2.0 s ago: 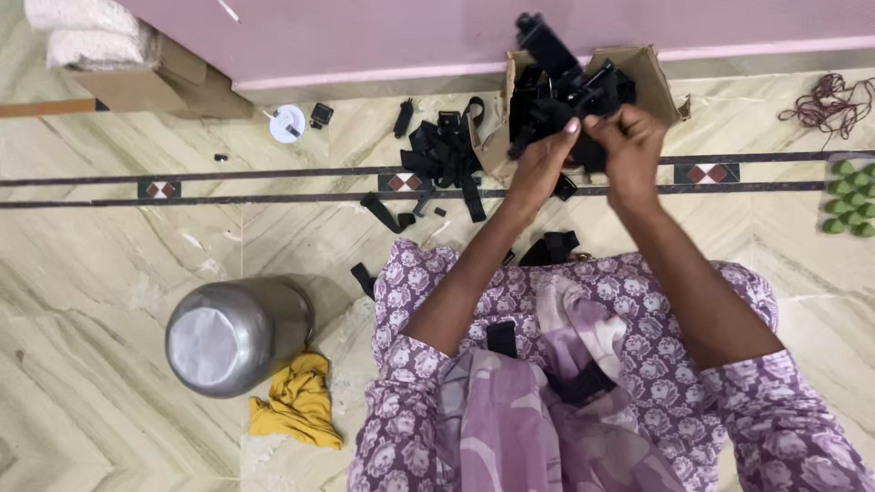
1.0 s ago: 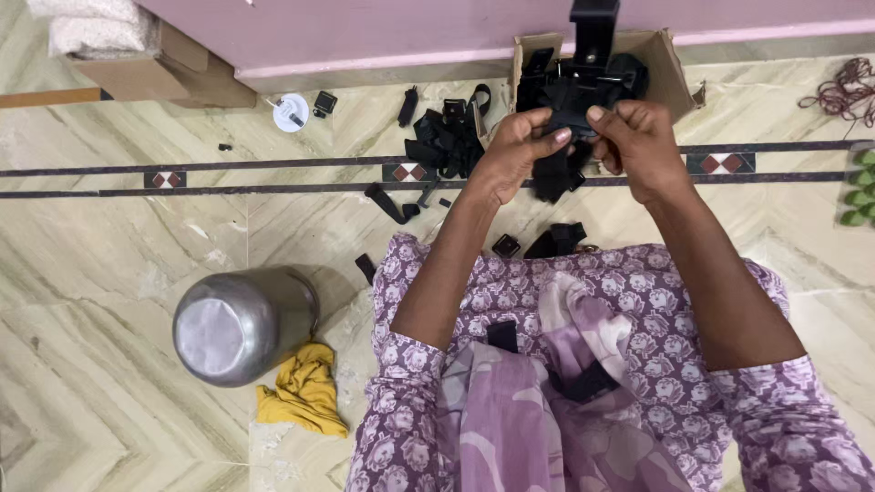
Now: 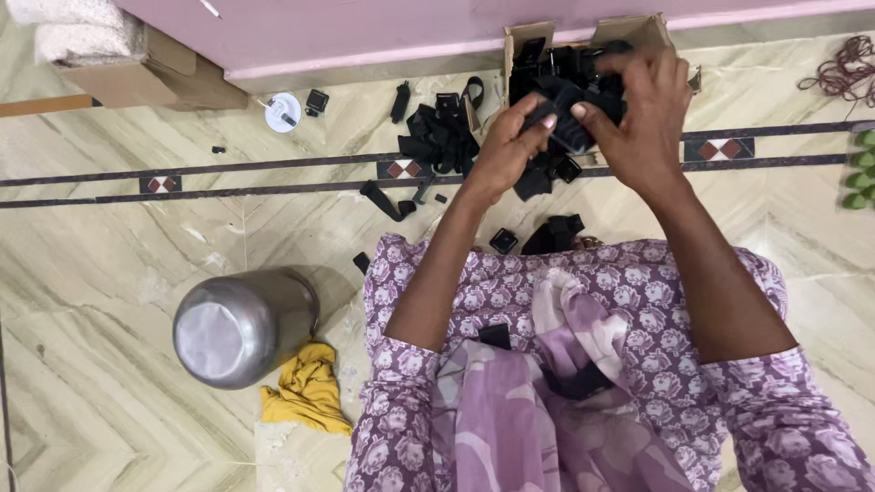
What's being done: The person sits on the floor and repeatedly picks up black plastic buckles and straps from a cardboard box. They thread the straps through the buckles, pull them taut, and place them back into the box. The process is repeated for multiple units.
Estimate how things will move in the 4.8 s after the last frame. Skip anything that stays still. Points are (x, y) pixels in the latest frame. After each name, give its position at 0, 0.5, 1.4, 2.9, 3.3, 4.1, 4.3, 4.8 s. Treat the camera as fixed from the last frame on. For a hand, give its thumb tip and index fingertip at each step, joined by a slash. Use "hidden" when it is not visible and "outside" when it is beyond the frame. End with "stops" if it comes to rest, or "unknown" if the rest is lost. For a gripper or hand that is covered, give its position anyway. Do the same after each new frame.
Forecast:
black head strap with phone clamp: (567, 120) (565, 137) (563, 160) (550, 164) (563, 150) (557, 119) (593, 116) (697, 81)
left hand: (555, 121)/(557, 120) (553, 117)/(552, 114) (558, 151)/(536, 146) (547, 144)/(542, 134) (551, 131)/(546, 125) (532, 117)/(528, 84) (566, 144)/(562, 100) (530, 133)/(531, 105)
right hand: (586, 97)/(615, 90) (586, 108)/(589, 116) (577, 119)/(584, 123) (558, 140)/(560, 137) (575, 120)/(581, 113) (641, 74)/(627, 65) (627, 79)/(623, 69) (850, 38)/(858, 49)

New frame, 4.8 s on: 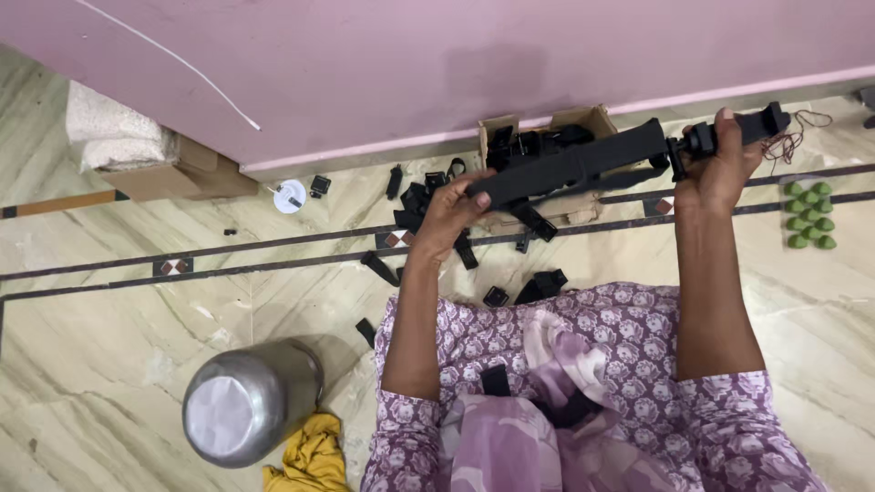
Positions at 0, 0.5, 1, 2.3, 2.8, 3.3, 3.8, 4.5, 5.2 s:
black head strap with phone clamp: (615, 154) (608, 157) (635, 188) (599, 182) (550, 156) (538, 172) (538, 172) hidden hidden
black head strap with phone clamp: (418, 208) (418, 208) (418, 208) (418, 208) (418, 208) (418, 208) (416, 237) (528, 218) (556, 159)
left hand: (492, 199)/(492, 177) (506, 225)/(491, 201) (545, 252)/(546, 202) (533, 214)/(522, 203) (598, 256)/(596, 245) (627, 212)/(623, 222) (612, 207)/(610, 202) (532, 188)/(536, 162) (526, 176)/(519, 160)
right hand: (728, 119)/(738, 125) (713, 114)/(720, 119) (709, 116)/(666, 117) (660, 135)/(678, 118) (553, 151)/(572, 116) (443, 249)/(442, 243) (426, 254)/(426, 247) (548, 174)/(546, 170) (624, 116)/(620, 101)

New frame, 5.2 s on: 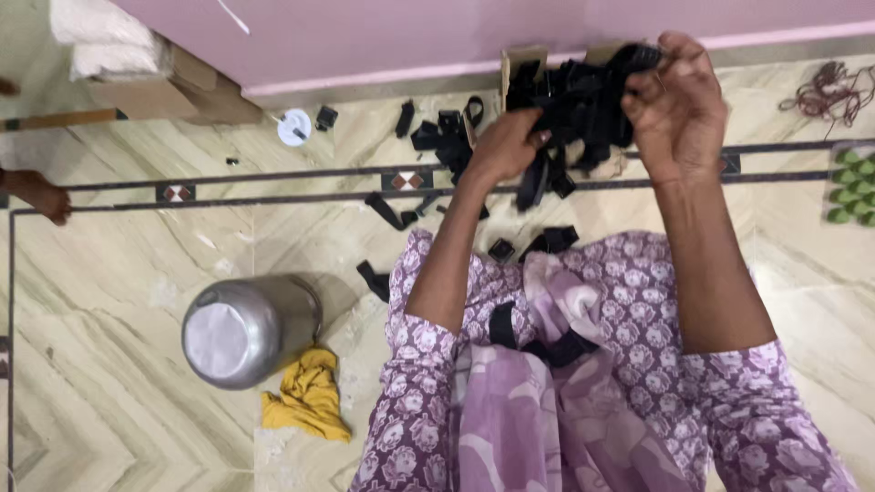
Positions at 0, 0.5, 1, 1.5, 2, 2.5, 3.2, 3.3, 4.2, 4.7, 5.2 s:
black head strap with phone clamp: (585, 116) (541, 132) (517, 112) (567, 89) (560, 86) (573, 92) (529, 94) (529, 94) (566, 60) (601, 62) (606, 83)
left hand: (548, 135)/(541, 116) (525, 93)/(517, 113) (482, 85)/(506, 85) (481, 90)/(497, 84) (460, 82)/(478, 79) (513, 87)/(514, 85) (425, 95)/(470, 70) (428, 87)/(467, 74) (500, 117)/(504, 90) (497, 111)/(510, 86) (468, 91)/(506, 93)
right hand: (676, 68)/(673, 48) (543, 141)/(558, 146) (534, 172)/(563, 106) (599, 114)/(605, 65) (608, 104)/(604, 68) (608, 119)/(594, 71) (603, 135)/(571, 81) (603, 135)/(569, 85) (739, 45)/(633, 42) (795, 33)/(687, 33) (765, 25)/(719, 49)

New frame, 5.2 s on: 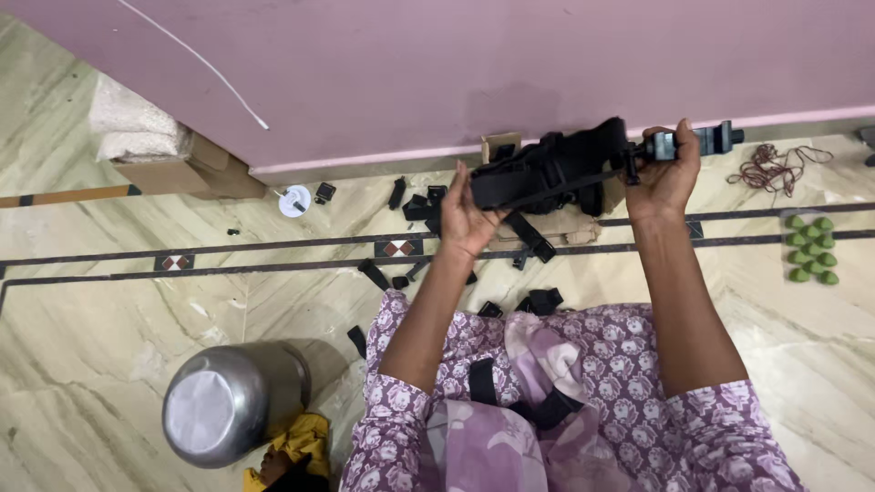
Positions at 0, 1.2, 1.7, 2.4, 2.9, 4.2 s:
black head strap with phone clamp: (574, 164) (572, 174) (551, 184) (532, 192) (532, 193) (599, 177)
left hand: (458, 168)/(490, 170) (466, 175)/(468, 174) (549, 209)/(517, 164) (528, 204)/(506, 183) (531, 205)/(509, 180) (526, 243)/(553, 176)
right hand: (690, 123)/(659, 139) (665, 129)/(652, 134) (574, 162)/(567, 167) (552, 176)/(549, 182) (555, 174)/(548, 180) (672, 125)/(650, 133)

